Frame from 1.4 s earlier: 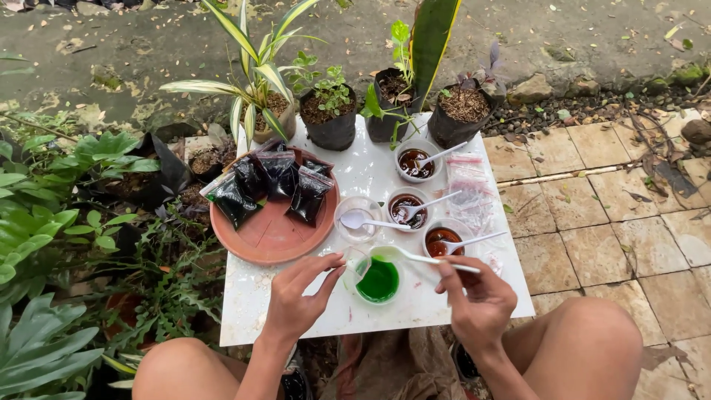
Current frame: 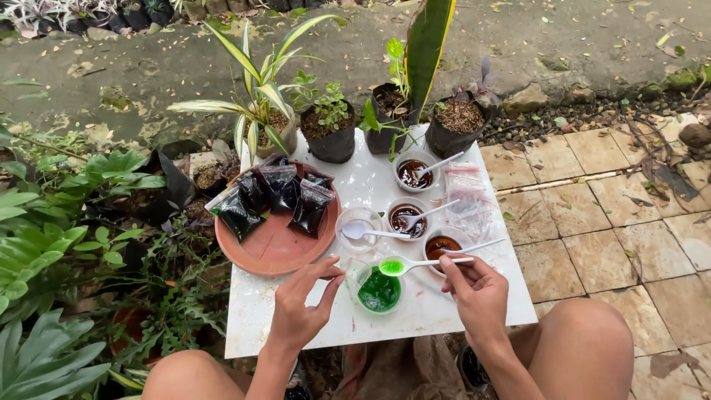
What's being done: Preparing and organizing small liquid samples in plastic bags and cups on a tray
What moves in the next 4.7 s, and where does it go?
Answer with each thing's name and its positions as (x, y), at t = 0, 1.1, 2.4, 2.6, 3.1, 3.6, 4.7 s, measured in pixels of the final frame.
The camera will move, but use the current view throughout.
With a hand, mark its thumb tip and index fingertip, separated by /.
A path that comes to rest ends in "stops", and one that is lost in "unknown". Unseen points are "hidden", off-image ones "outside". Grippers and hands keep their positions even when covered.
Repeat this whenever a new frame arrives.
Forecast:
white plastic spoon: (425, 263) (433, 258) (411, 272) (409, 275) (404, 276) (407, 275) (422, 269)
small clear zip bag with green liquid: (352, 271) (341, 265) (331, 271) (330, 276) (334, 277) (341, 283) (353, 279)
left hand: (341, 278)/(337, 257) (320, 264)/(304, 238) (322, 273)/(308, 252) (315, 273)/(297, 250) (320, 274)/(301, 248) (330, 279)/(313, 248) (340, 282)/(328, 252)
right hand: (442, 259)/(441, 256) (455, 258)/(452, 255) (427, 270)/(425, 266) (425, 271)/(424, 268) (419, 273)/(417, 268) (419, 271)/(418, 268) (436, 279)/(438, 270)

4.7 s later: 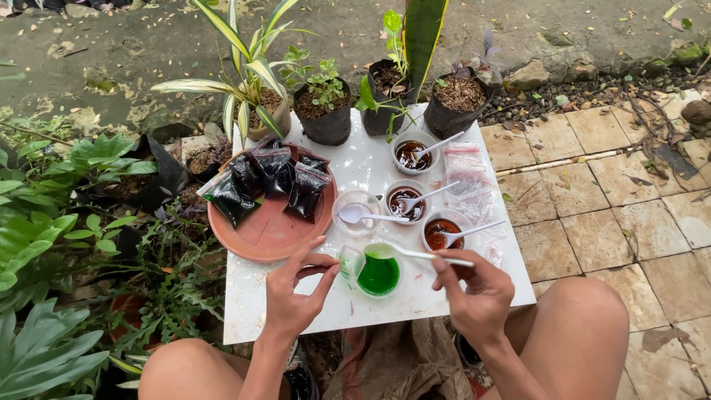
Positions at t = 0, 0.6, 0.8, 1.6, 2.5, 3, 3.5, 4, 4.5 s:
white plastic spoon: (420, 254) (404, 263) (403, 264) (420, 250) (410, 267) (393, 274) (393, 274) (393, 274) hidden
right hand: (435, 264)/(436, 255) (416, 263)/(415, 257) (414, 262)/(413, 259) (436, 249)/(435, 246) (419, 267)/(419, 260) (420, 264)/(438, 238) (388, 286)/(396, 269) (389, 268)/(395, 252) (350, 281)/(346, 255)

